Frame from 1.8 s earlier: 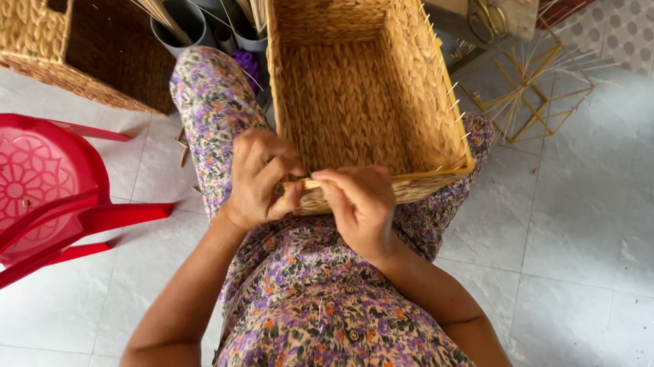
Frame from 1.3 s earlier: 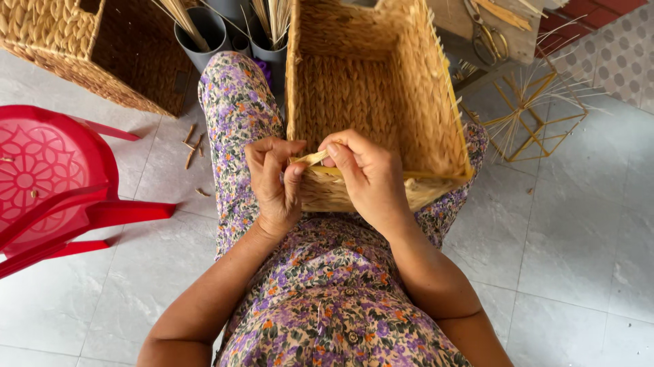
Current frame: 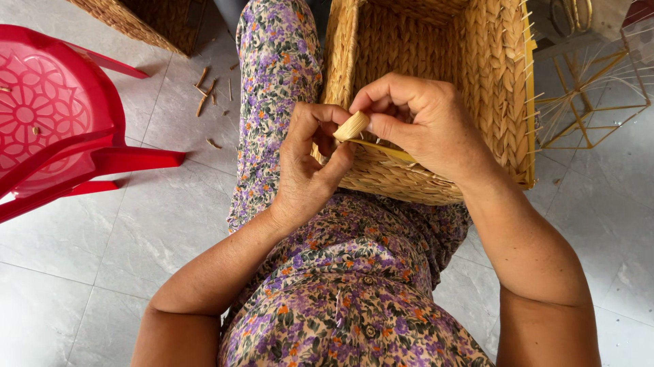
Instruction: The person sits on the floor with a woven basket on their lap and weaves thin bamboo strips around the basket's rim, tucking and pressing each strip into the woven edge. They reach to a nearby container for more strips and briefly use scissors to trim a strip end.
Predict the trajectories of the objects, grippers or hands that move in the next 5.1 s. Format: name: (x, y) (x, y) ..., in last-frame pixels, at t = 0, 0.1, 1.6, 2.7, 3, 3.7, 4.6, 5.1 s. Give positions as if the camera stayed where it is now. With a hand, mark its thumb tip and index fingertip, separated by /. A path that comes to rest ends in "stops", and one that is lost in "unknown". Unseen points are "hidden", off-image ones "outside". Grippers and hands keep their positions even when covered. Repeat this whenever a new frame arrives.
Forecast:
rectangular woven basket with yellow rim: (429, 87) (429, 87) (412, 73) (419, 82) (420, 81) (414, 74) (413, 84) (414, 85)
short dried fibre strip: (350, 126) (350, 127) (340, 129) (335, 161) (342, 146) (351, 108) (331, 135) (336, 137)
left hand: (348, 144)/(345, 124) (347, 145)/(343, 122) (341, 146)/(332, 137) (326, 147)/(330, 126) (338, 148)/(337, 131) (342, 124)/(331, 116) (335, 149)/(329, 128) (330, 143)/(331, 133)
right hand: (366, 119)/(360, 107) (365, 122)/(361, 111) (351, 130)/(342, 124) (329, 178)/(334, 178) (349, 151)/(357, 142) (357, 132)/(353, 121) (348, 130)/(344, 123) (346, 140)/(348, 136)

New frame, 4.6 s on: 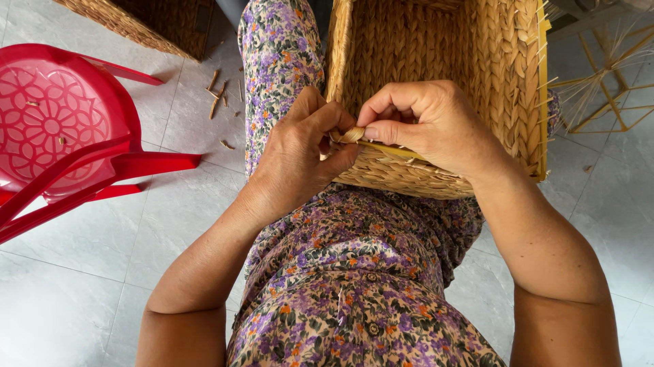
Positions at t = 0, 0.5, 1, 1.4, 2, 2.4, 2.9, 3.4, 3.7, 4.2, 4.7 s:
rectangular woven basket with yellow rim: (434, 82) (435, 83) (437, 77) (435, 76) (438, 72) (436, 77) (447, 60) (425, 67) (391, 101) (384, 105) (414, 75)
short dried fibre strip: (350, 135) (355, 137) (367, 144) (363, 143) (365, 145) hidden hidden hidden hidden hidden hidden
left hand: (355, 148)/(349, 128) (350, 144)/(351, 133) (359, 128)/(348, 127) (354, 134)/(351, 129) (360, 133)/(355, 124) (358, 156)/(354, 132) (344, 147)/(342, 144) (314, 186)/(315, 180) (279, 213)/(286, 212) (274, 203)/(275, 204) (313, 187)/(311, 182)
right hand: (368, 129)/(364, 123) (366, 139)/(367, 135) (373, 159)/(374, 144) (364, 150)/(372, 146) (361, 157)/(371, 156) (354, 140)/(366, 139) (373, 149)/(375, 140) outside outside outside outside

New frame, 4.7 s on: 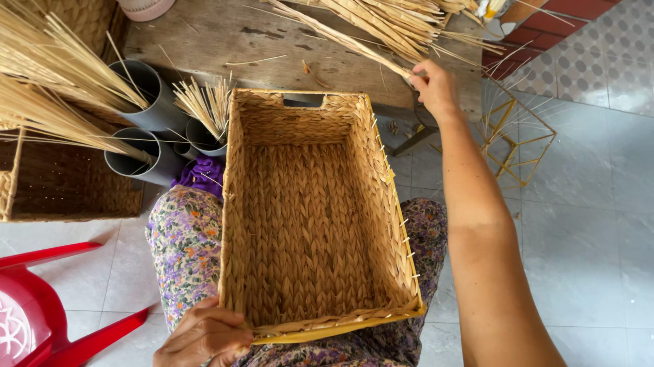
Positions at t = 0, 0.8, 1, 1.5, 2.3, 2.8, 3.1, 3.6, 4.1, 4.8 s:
rectangular woven basket with yellow rim: (312, 219) (314, 219) (314, 218) (315, 214) (311, 234) (311, 234) (311, 234) (311, 234) (315, 241) (315, 235)
long dried fibre strip: (347, 41) (347, 55) (381, 61) (319, 256) (348, 305) (331, 316) (327, 309) (318, 331) (317, 316) (295, 309)
bunch of dried fibre strips: (356, 45) (352, 60) (383, 69) (320, 266) (293, 283) stops
left hand: (246, 343)/(243, 338) (255, 339)/(251, 328) (256, 338)/(254, 328) (265, 325)/(260, 317) outside/(366, 346) (354, 327)/(361, 321) (361, 337)/(357, 330) (315, 334)/(318, 333) (250, 319)/(248, 308) (269, 312)/(258, 305)
right hand: (412, 79)/(415, 71) (400, 71)/(402, 68) (399, 69)/(401, 59) (341, 245)/(335, 237) outside/(407, 343) (404, 338)/(394, 314) (325, 317)/(334, 293) (334, 333)/(339, 320) (338, 310)/(342, 306) (311, 307)/(315, 306)

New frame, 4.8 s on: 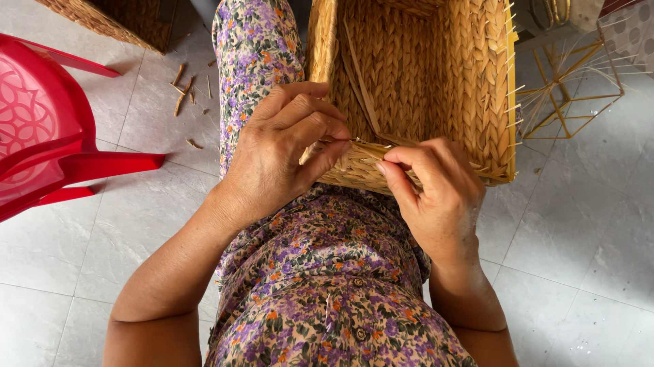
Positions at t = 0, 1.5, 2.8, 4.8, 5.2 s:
rectangular woven basket with yellow rim: (411, 82) (411, 83) (413, 75) (417, 96) (415, 100)
long dried fibre strip: (372, 153) (373, 152) (516, 98) (394, 69) (373, 77)
right hand: (382, 160)/(394, 156) (377, 161)/(389, 142) (642, 59)/outside (422, 14)/(407, 25) (392, 33)/(385, 49)

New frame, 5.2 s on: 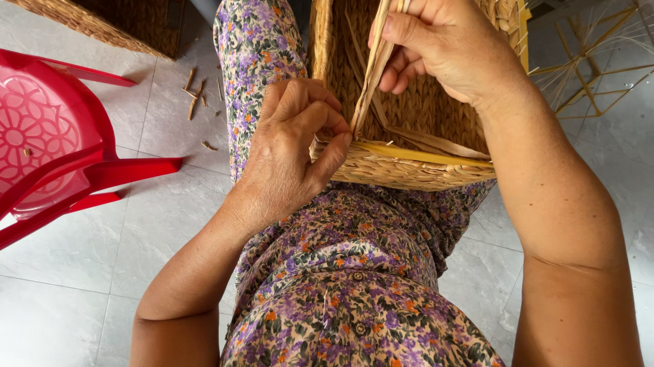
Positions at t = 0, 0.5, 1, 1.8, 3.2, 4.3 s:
rectangular woven basket with yellow rim: (417, 87) (418, 84) (415, 79) (413, 70) (416, 69) (414, 78)
long dried fibre strip: (373, 66) (351, 69) (381, 231) (447, 221) (458, 34) (382, 47)
left hand: (344, 140)/(339, 131) (344, 139)/(337, 131) (343, 133)/(335, 128) (349, 140)/(358, 127) (358, 131)/(355, 121) (353, 154)/(347, 123)
right hand: (391, 20)/(385, 37) (381, 73)/(392, 77) (452, 316)/(473, 317) (614, 321)/(528, 293) outside outside/(393, 30)

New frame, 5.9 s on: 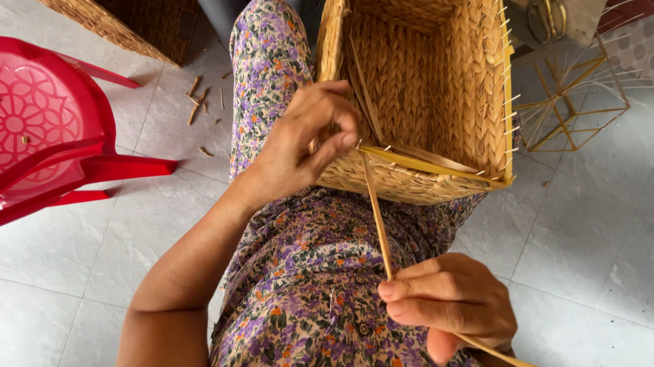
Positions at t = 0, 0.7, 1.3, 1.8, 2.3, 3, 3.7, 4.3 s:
rectangular woven basket with yellow rim: (417, 92) (415, 85) (416, 94) (412, 103) (412, 105) (411, 95) (416, 95) (417, 93)
long dried fibre strip: (384, 245) (445, 68) (426, 77) (413, 83) (391, 82) (371, 178) (379, 224) (465, 132)
left hand: (359, 140)/(350, 133) (352, 151)/(361, 139) (357, 157)/(356, 142) (353, 161)/(352, 147) (351, 164)/(349, 139) (358, 144)/(346, 136) (360, 140)/(349, 132) (355, 156)/(362, 143)
right hand: (441, 363)/(398, 307) outside unknown

